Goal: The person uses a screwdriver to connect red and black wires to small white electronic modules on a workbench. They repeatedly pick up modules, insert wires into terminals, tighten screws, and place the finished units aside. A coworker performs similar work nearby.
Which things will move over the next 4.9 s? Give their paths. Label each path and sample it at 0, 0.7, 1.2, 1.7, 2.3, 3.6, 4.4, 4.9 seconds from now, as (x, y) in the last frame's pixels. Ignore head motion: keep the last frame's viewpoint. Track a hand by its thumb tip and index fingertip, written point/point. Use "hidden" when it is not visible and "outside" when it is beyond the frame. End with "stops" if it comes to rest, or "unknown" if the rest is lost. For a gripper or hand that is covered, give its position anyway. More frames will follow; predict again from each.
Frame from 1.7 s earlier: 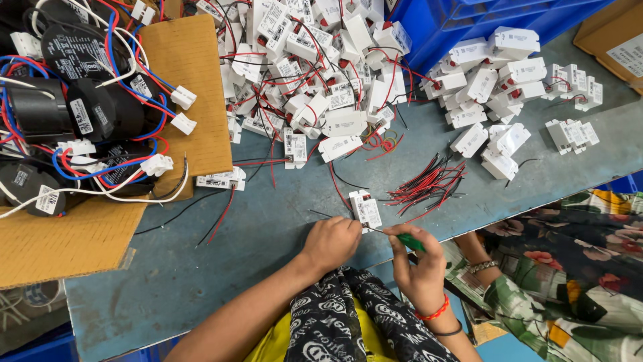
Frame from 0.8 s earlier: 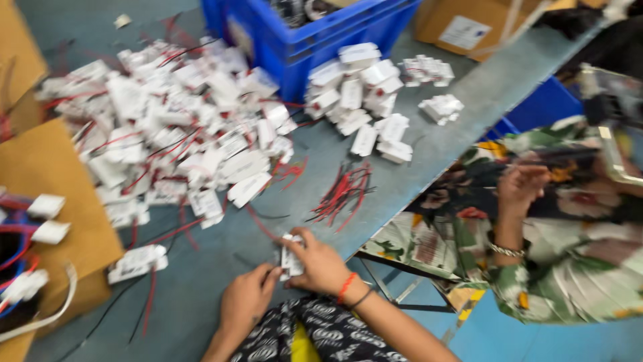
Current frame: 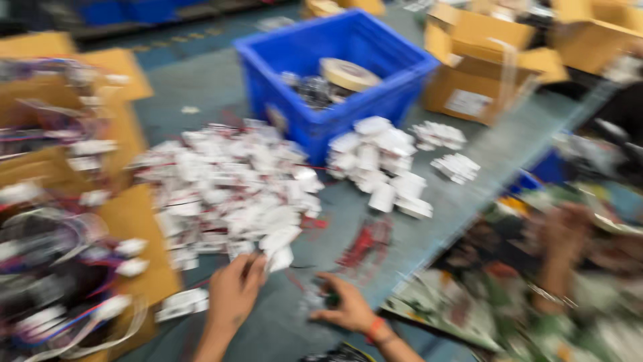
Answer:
green-handled screwdriver: hidden (329, 290) (321, 293) (320, 289) (333, 289) (469, 278) (405, 325) (433, 336)
left hand: (259, 263)/(257, 270) (199, 203)/(163, 190) (213, 267)/(186, 254) (234, 231)/(214, 206) (266, 302)/(253, 283) (296, 308)/(286, 293) (381, 218)/(373, 194) (372, 158)/(372, 142)
right hand: (314, 319)/(319, 275) (312, 305)/(314, 278) (307, 304)/(307, 283) (305, 301)/(308, 281) (315, 288)/(319, 286) (459, 274)/(463, 265) (402, 334)/(398, 310) (432, 341)/(433, 322)

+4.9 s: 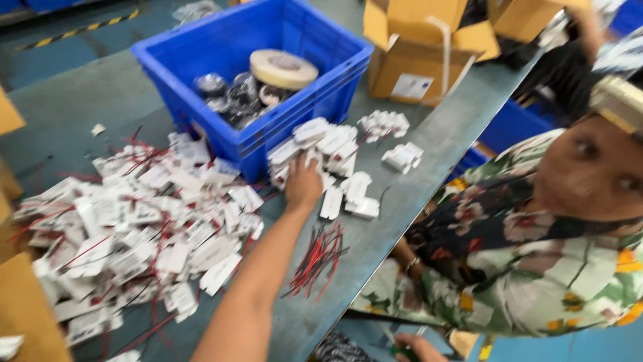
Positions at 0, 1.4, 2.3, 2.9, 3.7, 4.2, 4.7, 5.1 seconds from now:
green-handled screwdriver: (397, 346) (323, 346) (350, 326) (362, 326) (333, 357) outside outside outside
white electronic module: (313, 159) (289, 341) (280, 322) (280, 322) (280, 322) (272, 320) (283, 314) (289, 307)
white electronic module: (331, 203) (331, 203) (331, 203) (321, 229) (252, 336) (260, 328) (265, 325) (269, 324)
left hand: (319, 167)/(317, 150) outside/(275, 330) (332, 238)/(326, 222) (313, 224)/(314, 222) (252, 357)/(229, 331) (273, 360)/(246, 324) (288, 321)/(272, 299) (305, 247)/(298, 244)
right hand: (397, 350)/(396, 332) (317, 347)/(319, 332) (347, 337)/(357, 310) (359, 330)/(369, 309) (335, 359)/(342, 332) outside/(350, 342) outside/(366, 344) outside/(385, 345)

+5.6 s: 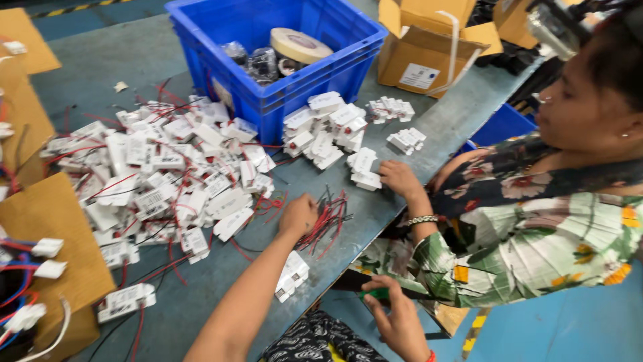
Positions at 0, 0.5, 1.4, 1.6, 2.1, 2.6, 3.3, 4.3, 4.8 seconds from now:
green-handled screwdriver: (370, 294) (336, 277) (293, 293) (289, 295) (286, 296) (287, 298) (283, 298) stops
left hand: (318, 205)/(314, 205) (235, 290)/(235, 289) (243, 324)/(244, 318) (243, 324)/(245, 319) (243, 323)/(245, 318) (244, 323)/(245, 318) (246, 320)/(246, 318) (252, 317)/(248, 319) (255, 314)/(248, 320)
right hand: (369, 302)/(377, 280) (335, 280)/(347, 252) (291, 297)/(302, 268) (285, 300)/(294, 270) (284, 299)/(289, 274) (285, 302)/(292, 279) (281, 303)/(285, 280) (282, 302)/(286, 281) (279, 307)/(283, 294)

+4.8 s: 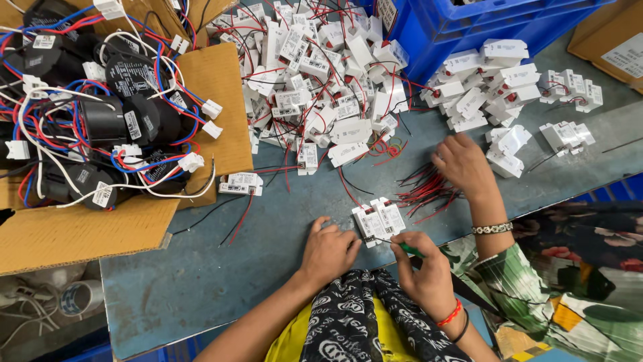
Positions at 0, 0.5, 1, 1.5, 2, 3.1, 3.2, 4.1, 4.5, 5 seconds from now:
green-handled screwdriver: (402, 246) (401, 250) (402, 244) (425, 245) (452, 273) (461, 275) (461, 273) (598, 291) (433, 258) (408, 250)
short red wire: hidden hidden hidden hidden hidden hidden hidden (392, 158) (364, 249) (355, 243)
left hand: (359, 243)/(350, 245) (360, 240)/(353, 243) (362, 242)/(357, 243) (363, 238)/(357, 238) (394, 184)/(392, 184) (402, 153)/(399, 151) (404, 154)/(401, 150) (396, 176)/(392, 174) (361, 251)/(358, 248) (354, 247)/(349, 245)
right hand: (394, 248)/(407, 239) (392, 251)/(404, 243) (391, 245)/(407, 237) (417, 247)/(441, 233) (443, 271)/(477, 261) (449, 275)/(479, 265) (449, 273)/(480, 263) (573, 279)/outside (423, 259)/(456, 248) (400, 253)/(424, 238)

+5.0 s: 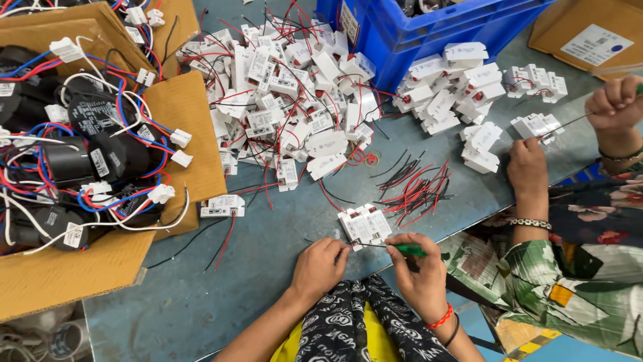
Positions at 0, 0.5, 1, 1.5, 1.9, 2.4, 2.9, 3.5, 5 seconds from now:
green-handled screwdriver: (399, 247) (398, 248) (391, 250) (388, 249) (458, 229) (495, 219) (493, 215) (510, 237) (396, 250)
right hand: (392, 251)/(413, 233) (389, 251)/(409, 235) (382, 252)/(390, 242) (379, 251)/(390, 241) (449, 226)/(480, 214) (490, 214)/(518, 208) (485, 210)/(510, 202) (499, 233)/(529, 229) (384, 255)/(387, 236)

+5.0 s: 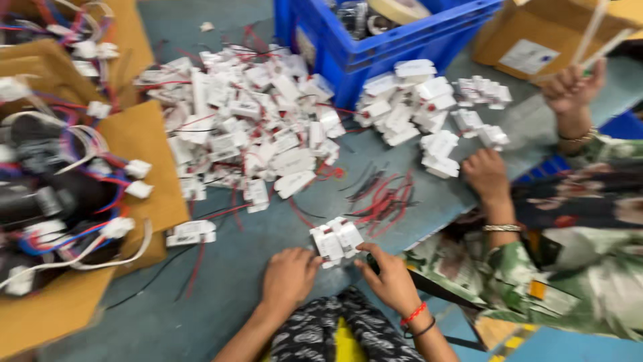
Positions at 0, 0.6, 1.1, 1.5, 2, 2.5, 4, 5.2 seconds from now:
green-handled screwdriver: (370, 261) (336, 265) (450, 208) (456, 250) (418, 251) (422, 248) (383, 265) (369, 266)
white electronic module: (347, 236) (347, 236) (347, 236) (347, 236) (350, 246) (336, 256) stops
left hand: (322, 261)/(311, 259) (317, 275)/(310, 276) (285, 124)/(286, 131) (308, 176)/(312, 169) (355, 265)/(355, 237) (365, 220)/(364, 209) (312, 280)/(309, 277) (316, 273)/(313, 272)
right hand: (359, 267)/(360, 248) (322, 271)/(327, 235) (431, 199)/(441, 185) (442, 240)/(451, 227) (424, 240)/(435, 235) (415, 248)/(438, 230) (378, 267)/(402, 245) (363, 267)/(380, 246)

